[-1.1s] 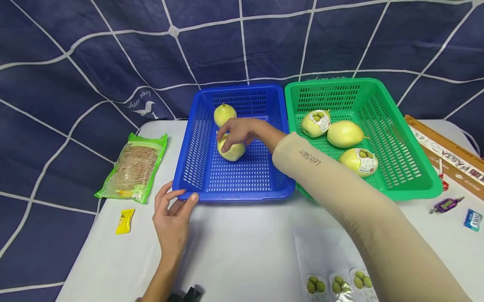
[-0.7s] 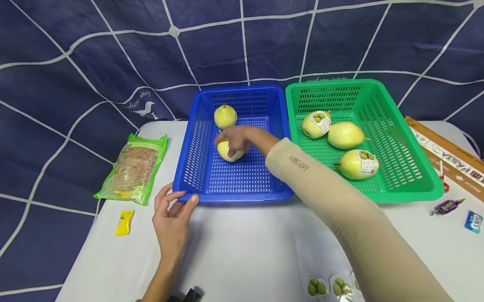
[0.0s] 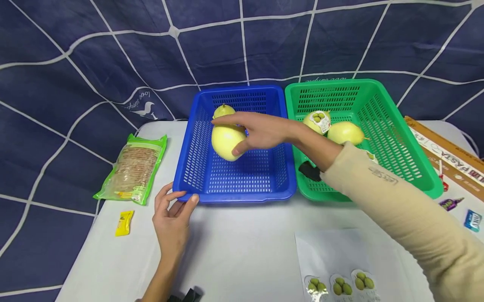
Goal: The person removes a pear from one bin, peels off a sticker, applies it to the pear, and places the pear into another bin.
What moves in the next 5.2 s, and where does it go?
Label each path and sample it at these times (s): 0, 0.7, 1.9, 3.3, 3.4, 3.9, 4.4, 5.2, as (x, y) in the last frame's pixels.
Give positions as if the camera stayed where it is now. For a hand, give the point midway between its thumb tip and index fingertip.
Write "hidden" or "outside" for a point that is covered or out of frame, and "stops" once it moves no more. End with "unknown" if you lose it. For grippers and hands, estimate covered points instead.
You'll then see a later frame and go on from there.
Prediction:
yellow pear: (229, 141) (271, 225) (274, 240) (270, 237) stops
white sticker with pear picture: (318, 291) (318, 291) (318, 291) (318, 291) (320, 296) (323, 296) (301, 266) (276, 243)
left hand: (186, 197) (187, 196) (192, 203) (256, 233) stops
right hand: (218, 139) (266, 232) (275, 243) (315, 283) (316, 287) (317, 289) (306, 261) (273, 234)

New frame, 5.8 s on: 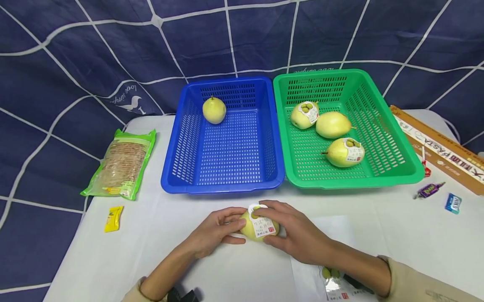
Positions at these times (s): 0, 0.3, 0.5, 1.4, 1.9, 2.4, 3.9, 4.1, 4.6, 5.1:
left hand: (245, 221) (251, 222) (252, 224) (253, 229) (254, 230) (255, 233) (251, 237) (249, 234) (245, 229) (247, 230)
right hand: (255, 232) (255, 231) (257, 230) (259, 221) (258, 221) (259, 219) (260, 216) (258, 218) stops

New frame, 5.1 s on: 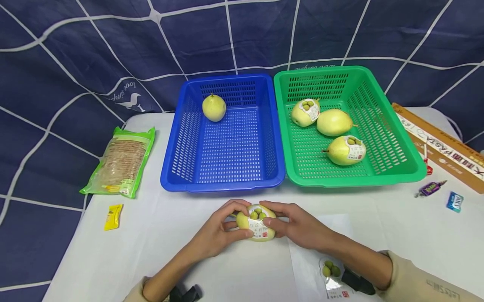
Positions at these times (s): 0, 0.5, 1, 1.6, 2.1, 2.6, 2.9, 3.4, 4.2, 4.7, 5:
yellow pear: (256, 223) (257, 223) (255, 222) (257, 222) (259, 223) (289, 188) (314, 142) (333, 126) hidden hidden hidden
white sticker with pear picture: (258, 221) (260, 223) (254, 222) (260, 223) (265, 223) (295, 186) (326, 136) (342, 120) hidden hidden hidden
left hand: (247, 228) (249, 230) (246, 229) (255, 227) (261, 227) (289, 181) (315, 130) (339, 110) unknown
right hand: (257, 216) (273, 208) (358, 181) (398, 170) (395, 171) (392, 171) stops

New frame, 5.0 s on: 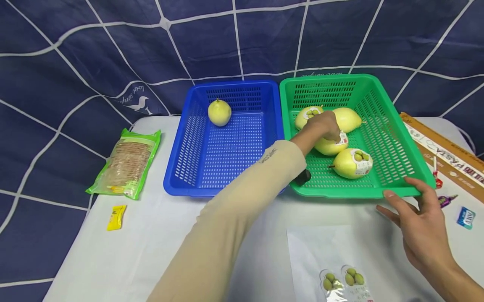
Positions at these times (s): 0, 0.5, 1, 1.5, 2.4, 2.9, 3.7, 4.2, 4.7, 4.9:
yellow pear: (219, 112) (219, 112) (219, 112) (219, 112) (219, 112) (219, 112) (218, 113) (218, 114) (219, 122) (220, 123)
right hand: (397, 184) (398, 184) (397, 185) (398, 185) (347, 196) (245, 128) (208, 107) (210, 109) (211, 120) (211, 119)

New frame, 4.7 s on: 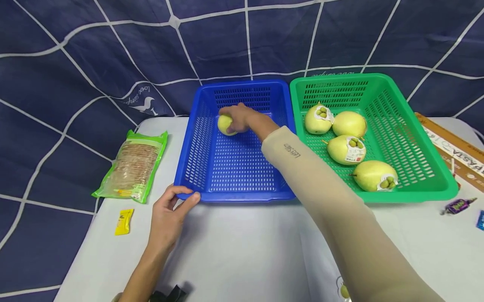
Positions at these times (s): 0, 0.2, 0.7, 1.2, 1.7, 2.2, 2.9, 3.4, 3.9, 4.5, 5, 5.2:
yellow pear: (228, 123) (229, 124) (223, 114) (237, 140) (271, 196) (282, 235) (284, 241) (280, 243) stops
left hand: (191, 196) (191, 196) (191, 196) (191, 195) (190, 196) (190, 196) (187, 196) (224, 220) (262, 240) stops
right hand: (220, 121) (220, 120) (215, 106) (235, 135) (277, 202) (288, 239) (290, 245) (285, 247) (285, 248) (313, 243) (355, 271) (351, 287)

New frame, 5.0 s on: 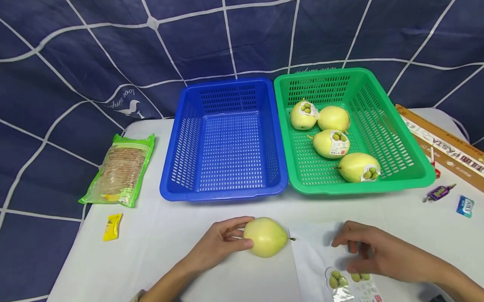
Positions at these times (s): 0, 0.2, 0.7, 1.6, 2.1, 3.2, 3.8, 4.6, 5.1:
white sticker with pear picture: (340, 287) (340, 287) (341, 288) (321, 276) (280, 248) (265, 237) (263, 234) (266, 233) (266, 229)
left hand: (251, 234) (251, 234) (251, 234) (251, 234) (251, 233) (251, 231) (255, 234) (253, 232) (261, 235)
right hand: (341, 262) (338, 278) (336, 282) (329, 272) (285, 241) (259, 237) (261, 231) (263, 233) (263, 225)

